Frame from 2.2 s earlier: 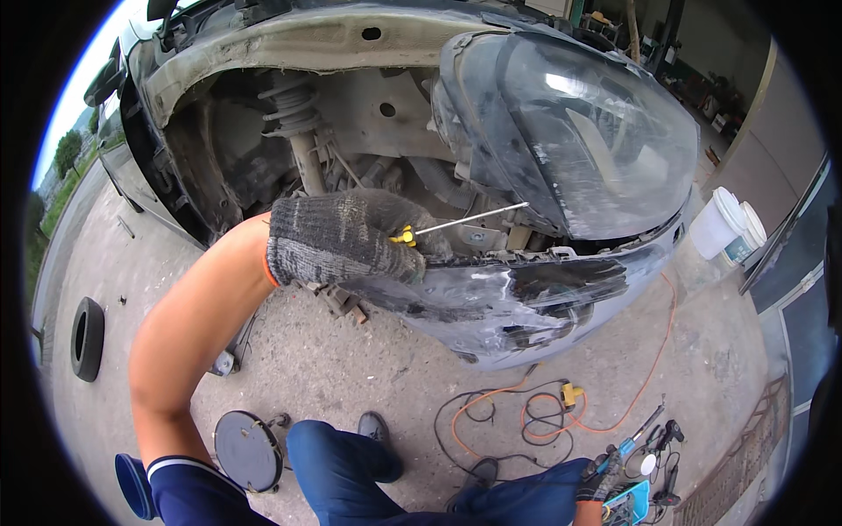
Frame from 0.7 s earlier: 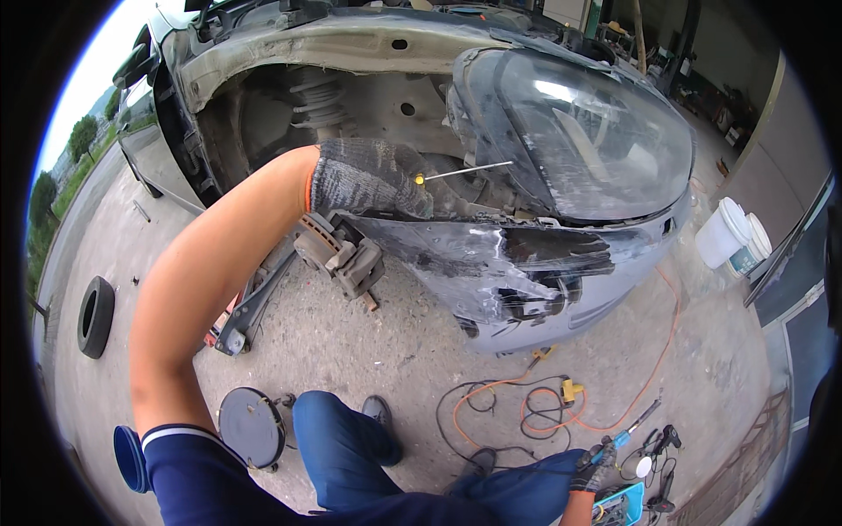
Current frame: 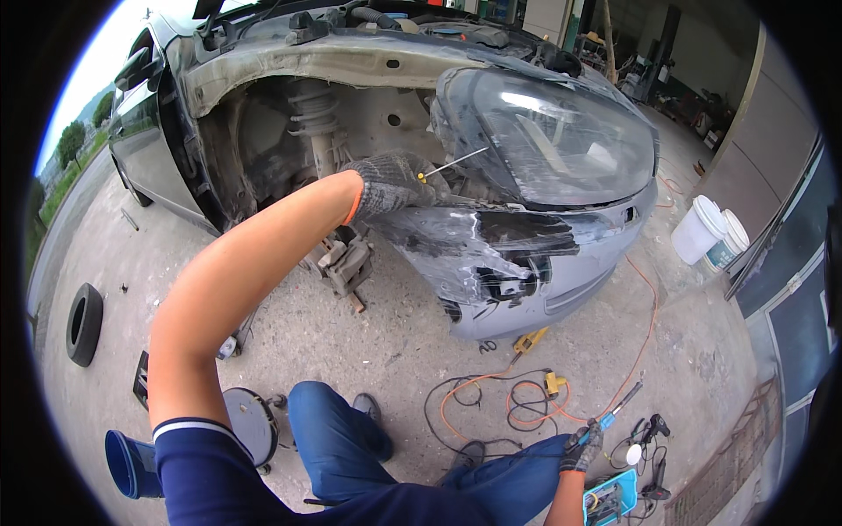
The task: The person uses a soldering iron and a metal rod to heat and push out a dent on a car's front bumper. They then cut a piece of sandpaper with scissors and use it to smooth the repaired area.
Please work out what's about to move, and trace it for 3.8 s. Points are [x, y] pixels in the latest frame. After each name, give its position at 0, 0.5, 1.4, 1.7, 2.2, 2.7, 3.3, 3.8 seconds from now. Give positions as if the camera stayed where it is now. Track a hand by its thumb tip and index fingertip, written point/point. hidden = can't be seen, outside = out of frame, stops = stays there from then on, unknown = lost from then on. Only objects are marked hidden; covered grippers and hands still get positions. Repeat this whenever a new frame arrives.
yellow-handled screwdriver: [441, 168] [440, 169] [440, 167] [442, 173] [488, 218] [532, 268] [459, 400] [415, 410]
blue-handled soldering iron: [609, 418] [608, 419] [608, 418] [605, 417] [604, 415] [607, 415] [608, 419] [647, 419]
left hand: [431, 201]/[439, 199] [430, 203]/[442, 195] [426, 202]/[437, 198] [416, 204]/[432, 197] [471, 247]/[491, 203] [509, 256]/[520, 228] [456, 413]/[456, 406] [412, 415]/[409, 418]
right hand: [596, 424]/[593, 422] [595, 425]/[592, 422] [594, 424]/[591, 422] [594, 423]/[589, 420] [591, 422]/[587, 419] [593, 422]/[590, 420] [598, 423]/[592, 421] [641, 420]/[633, 417]

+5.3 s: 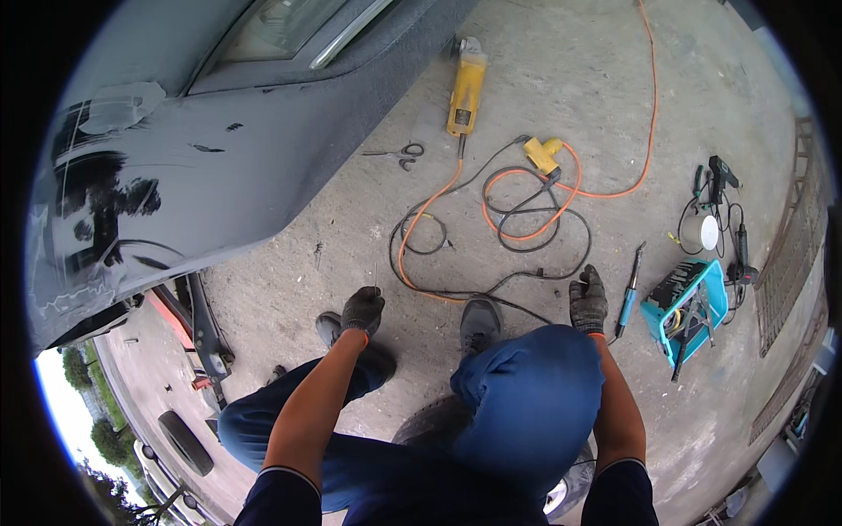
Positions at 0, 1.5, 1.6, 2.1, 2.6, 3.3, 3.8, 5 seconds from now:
yellow-handled screwdriver: [367, 284] [437, 236] stops
black-handled scissors: [401, 154] [402, 158] [393, 159] [387, 161] [409, 360] [397, 492] [376, 468] [356, 488]
gray sandpaper-like mesh sheet: [382, 163] [396, 174] [405, 174] [397, 172] [390, 383] [403, 516] [331, 485] [340, 455]
left hand: [381, 300]/[379, 294] [388, 180]/[384, 159] [391, 182]/[384, 168] [390, 185]/[380, 176] [396, 389]/[394, 378] [377, 493]/[384, 483] [328, 496]/[331, 475] [275, 457]/[323, 432]
right hand: [574, 284]/[587, 268] [472, 240]/[476, 228] [478, 241]/[482, 230] [505, 233]/[507, 225] [453, 314]/[433, 296] [420, 497]/[402, 483] [399, 464]/[373, 423] [377, 456]/[379, 404]

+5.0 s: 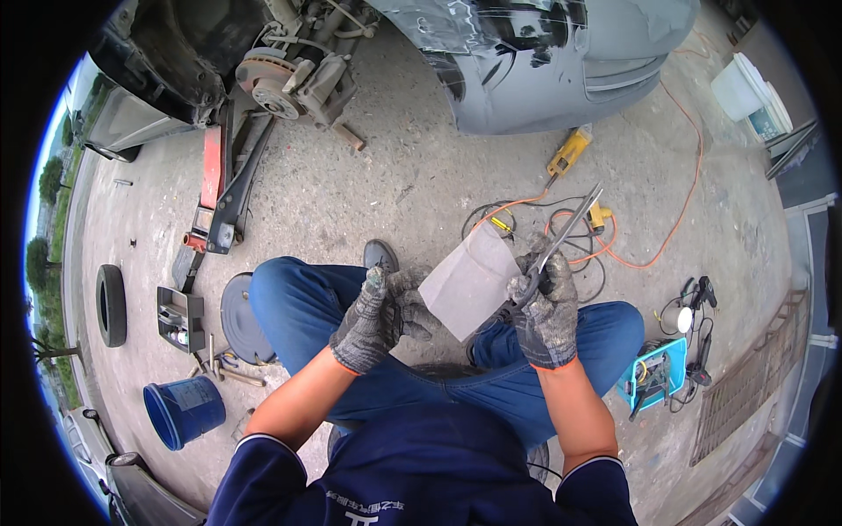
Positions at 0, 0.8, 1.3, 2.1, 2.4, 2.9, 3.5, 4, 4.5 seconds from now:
black-handled scissors: [543, 260] [483, 328] [471, 348] [464, 343] [462, 344] [463, 348] [457, 349] [461, 338] [470, 351]
gray sandpaper-like mesh sheet: [470, 280] [412, 275] [413, 282] [403, 287] [404, 287] [403, 291] [395, 288] [403, 290] [408, 284]
left hand: [377, 270]/[428, 277] [399, 282]/[401, 261] [400, 286]/[402, 261] [388, 290]/[394, 254] [391, 292]/[395, 254] [389, 296]/[398, 254] [390, 293]/[395, 260] [396, 298]/[394, 277] [401, 293]/[404, 268]
right hand: [517, 280]/[533, 244] [467, 369]/[466, 311] [452, 391]/[456, 327] [446, 388]/[463, 324] [447, 390]/[461, 324] [447, 395]/[459, 329] [445, 392]/[458, 336] [444, 382]/[459, 327] [459, 368]/[446, 343]

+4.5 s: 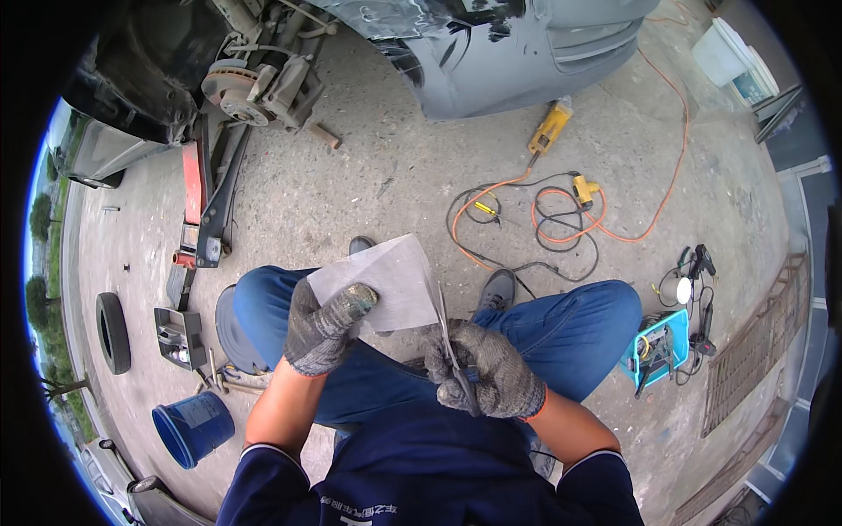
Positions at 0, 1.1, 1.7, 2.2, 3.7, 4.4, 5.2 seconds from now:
black-handled scissors: [450, 348] [448, 347] [457, 316] [451, 320] [447, 323] [480, 309] [580, 232]
gray sandpaper-like mesh sheet: [379, 284] [367, 275] [395, 264] [414, 234] [428, 243] [476, 219] [619, 227]
small cut strip of gray mesh: hidden hidden hidden hidden hidden [426, 306] [431, 256]
left hand: [370, 296]/[375, 268] [350, 285]/[358, 253] [290, 196]/[356, 211] [408, 286]/[410, 295] [406, 299]/[408, 309] [407, 308]/[408, 310] [434, 257]/[431, 260]
right hand: [439, 368]/[426, 341] [445, 371]/[423, 345] [462, 351]/[437, 332] [431, 358]/[425, 316] [427, 373]/[428, 328] [458, 334]/[462, 298] [588, 225]/[587, 240]

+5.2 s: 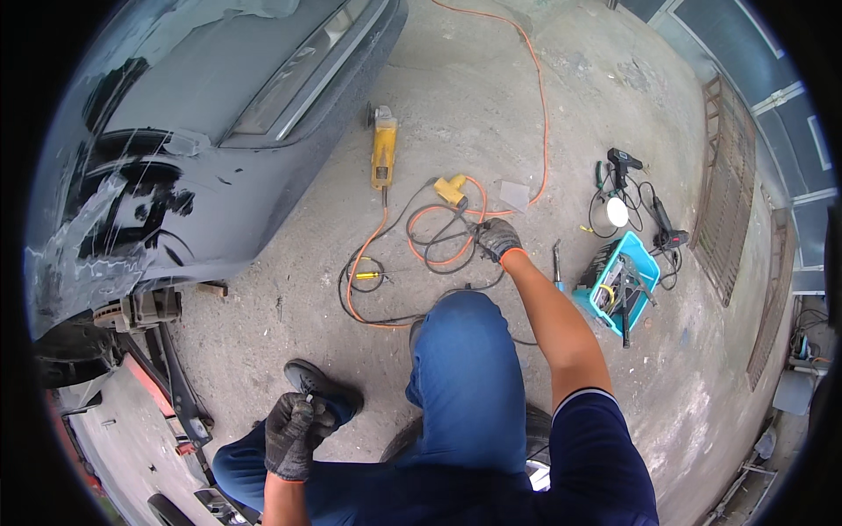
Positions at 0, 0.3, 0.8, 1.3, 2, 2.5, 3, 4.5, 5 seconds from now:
blue-handled soldering iron: [556, 274] [556, 274] [556, 274] [561, 285] [319, 298] [170, 413] [203, 21] [67, 389] [39, 304]
black-handled scissors: [474, 233] [392, 289] [374, 271] [319, 260] [301, 270] [301, 270] [301, 270] hidden hidden
left hand: [309, 401]/[315, 397] [378, 272]/[382, 268] [360, 255]/[364, 252] [314, 253]/[319, 252] [288, 397]/[280, 365] [233, 420]/[224, 401] unknown
right hand: [473, 227]/[483, 239] [396, 301]/[384, 294] [486, 295]/[487, 289] [555, 303]/[567, 300] [343, 365]/[342, 333] [209, 426]/[215, 399] [147, 240]/[182, 188] unknown

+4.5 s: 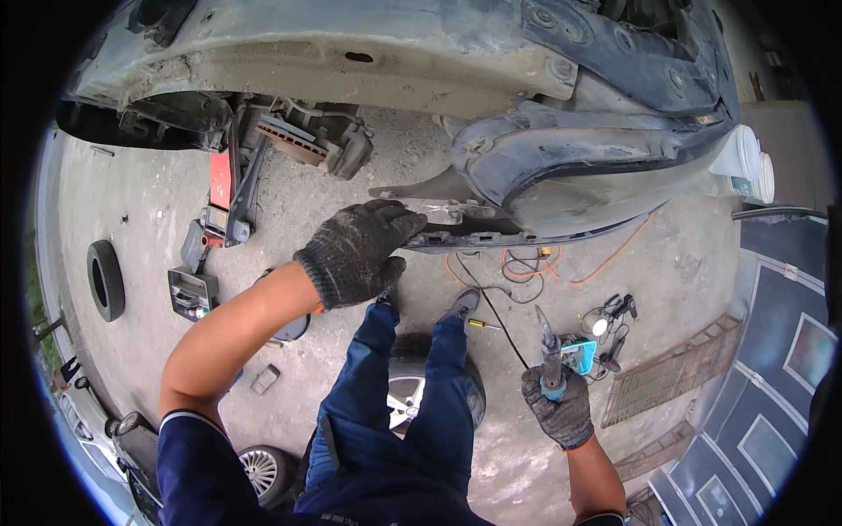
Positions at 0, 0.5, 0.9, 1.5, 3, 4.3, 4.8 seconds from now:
blue-handled soldering iron: [551, 366] [441, 279] [453, 246] [434, 235] [525, 338] [525, 336] [531, 334]
left hand: [395, 262]/[420, 218] [394, 279]/[422, 248] [413, 274]/[440, 247] [422, 280]/[443, 262] [435, 263]/[440, 263] stops
right hand: [521, 385]/[533, 378] [465, 319]/[477, 295] [472, 292]/[487, 270] [461, 279]/[472, 255] [538, 379]/[525, 371] [546, 366]/[528, 375] [551, 363]/[536, 375]

